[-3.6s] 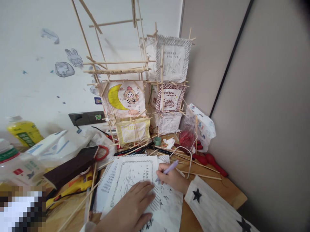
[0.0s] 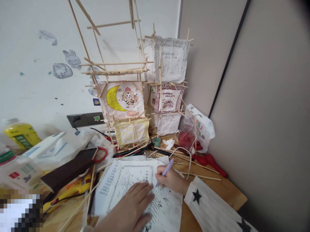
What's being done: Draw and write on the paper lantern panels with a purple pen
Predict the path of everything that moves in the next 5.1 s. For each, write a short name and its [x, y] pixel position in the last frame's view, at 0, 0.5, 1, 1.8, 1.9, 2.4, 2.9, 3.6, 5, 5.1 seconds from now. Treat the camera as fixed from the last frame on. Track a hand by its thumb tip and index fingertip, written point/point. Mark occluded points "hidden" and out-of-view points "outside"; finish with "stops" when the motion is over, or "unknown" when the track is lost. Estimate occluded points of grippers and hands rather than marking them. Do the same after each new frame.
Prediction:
left hand: [149, 217]/[157, 199] [149, 216]/[158, 198] [149, 222]/[157, 201] stops

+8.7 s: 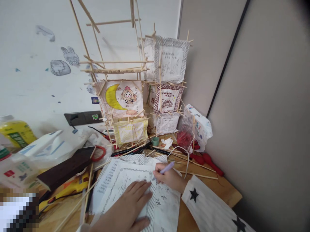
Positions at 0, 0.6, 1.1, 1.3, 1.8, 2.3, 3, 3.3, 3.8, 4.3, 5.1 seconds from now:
left hand: [148, 223]/[155, 197] [148, 222]/[155, 197] [148, 222]/[155, 197] [148, 223]/[155, 196] [149, 226]/[155, 196] [149, 226]/[155, 196] [149, 227]/[156, 197] [149, 227]/[155, 196] [148, 228]/[155, 197] stops

